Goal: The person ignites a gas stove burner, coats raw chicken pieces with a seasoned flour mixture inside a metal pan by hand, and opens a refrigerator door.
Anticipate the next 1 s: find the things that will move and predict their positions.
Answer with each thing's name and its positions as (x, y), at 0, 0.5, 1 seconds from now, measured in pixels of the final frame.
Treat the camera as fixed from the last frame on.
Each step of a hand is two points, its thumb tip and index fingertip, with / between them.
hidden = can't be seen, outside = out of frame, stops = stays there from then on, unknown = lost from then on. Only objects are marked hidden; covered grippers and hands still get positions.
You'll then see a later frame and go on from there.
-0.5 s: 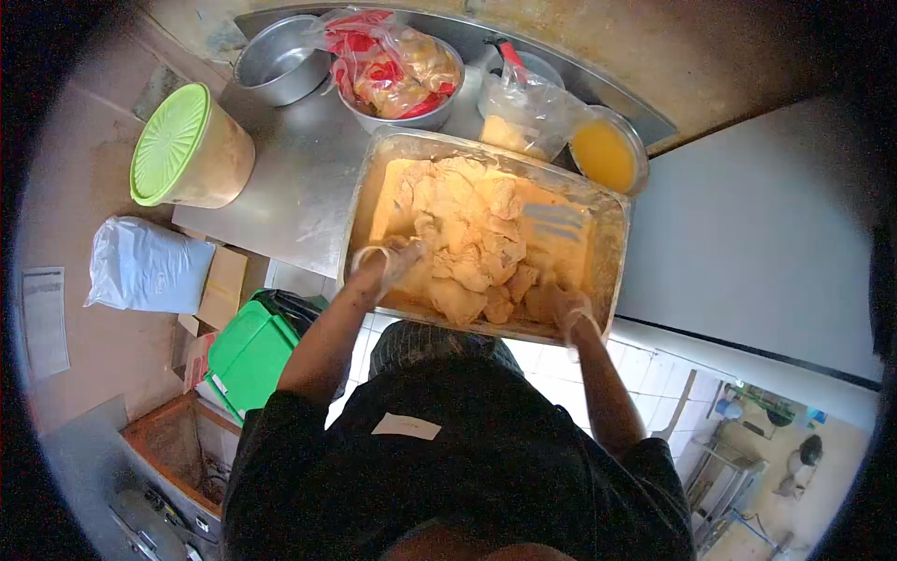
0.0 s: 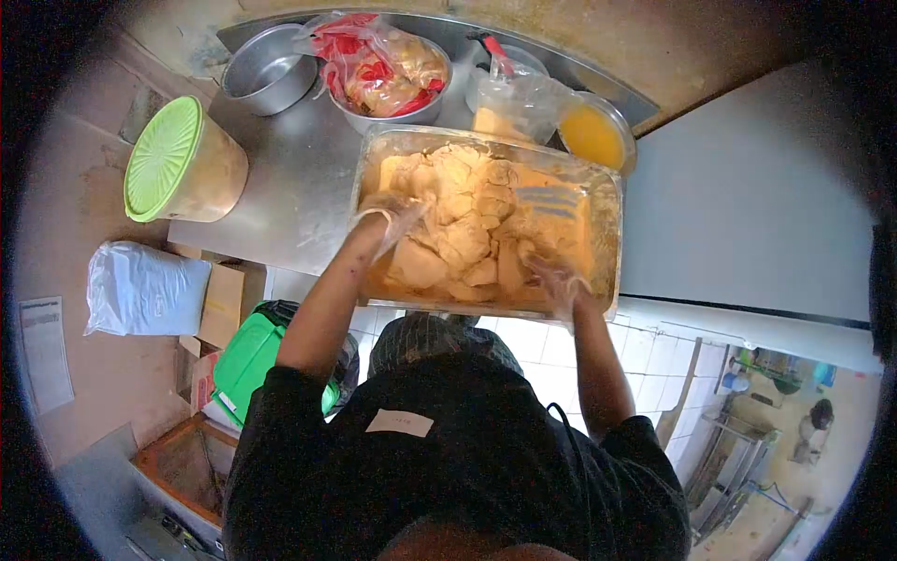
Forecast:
pile of flour-coated chicken pieces: (457, 227) (452, 219) (512, 245)
refrigerator door: (743, 327) (743, 327) (777, 330)
left hand: (426, 204)/(420, 202) (504, 240)/(491, 223) (468, 254)/(464, 218)
right hand: (528, 249)/(527, 246) (503, 252)/(525, 231) (708, 354)/(712, 349)

